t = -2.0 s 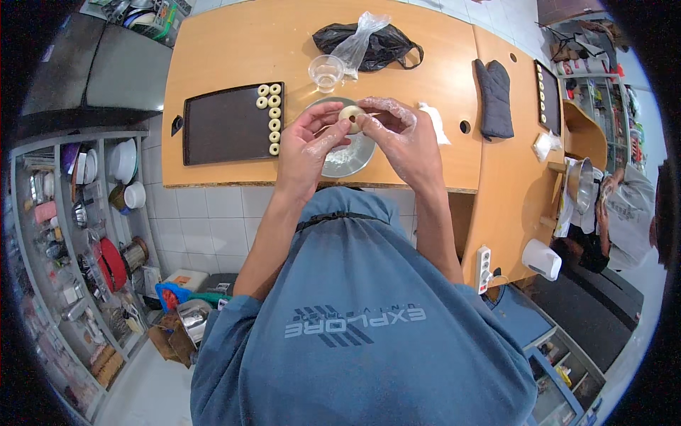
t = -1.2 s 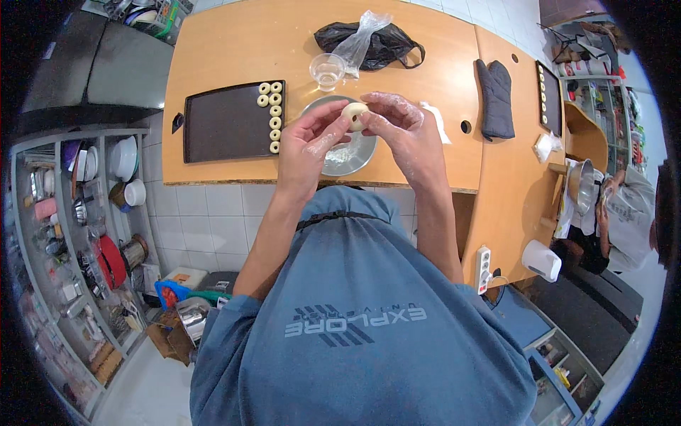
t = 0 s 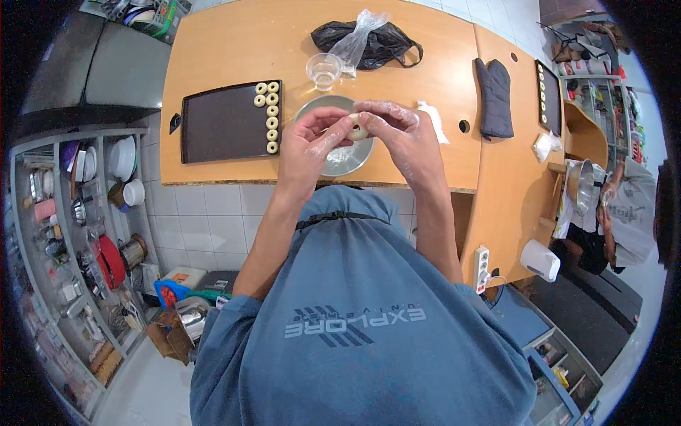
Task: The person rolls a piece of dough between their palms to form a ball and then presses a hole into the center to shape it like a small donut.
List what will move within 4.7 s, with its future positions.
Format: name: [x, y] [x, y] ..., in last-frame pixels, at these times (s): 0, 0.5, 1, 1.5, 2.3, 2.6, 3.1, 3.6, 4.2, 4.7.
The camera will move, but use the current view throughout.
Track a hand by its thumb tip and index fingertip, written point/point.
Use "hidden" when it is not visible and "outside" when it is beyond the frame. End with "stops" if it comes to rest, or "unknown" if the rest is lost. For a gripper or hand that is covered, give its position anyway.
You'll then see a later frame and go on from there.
left hand: [344, 123]/[348, 112] [345, 122]/[350, 108] [330, 113]/[335, 108] [329, 118]/[341, 108] [334, 122]/[338, 115] [334, 122]/[334, 113] [332, 122]/[335, 109] [331, 121]/[337, 112] stops

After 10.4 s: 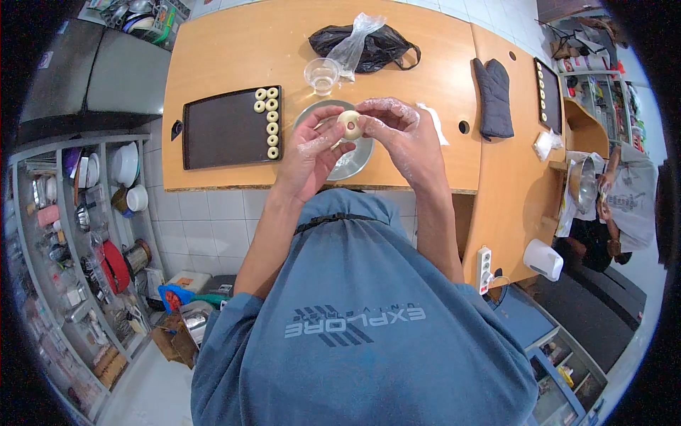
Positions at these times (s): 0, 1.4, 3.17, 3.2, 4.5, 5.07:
left hand: [335, 125]/[340, 111] [337, 125]/[343, 114] [326, 121]/[332, 108] [326, 121]/[333, 109] [330, 121]/[334, 112] [321, 122]/[331, 111]

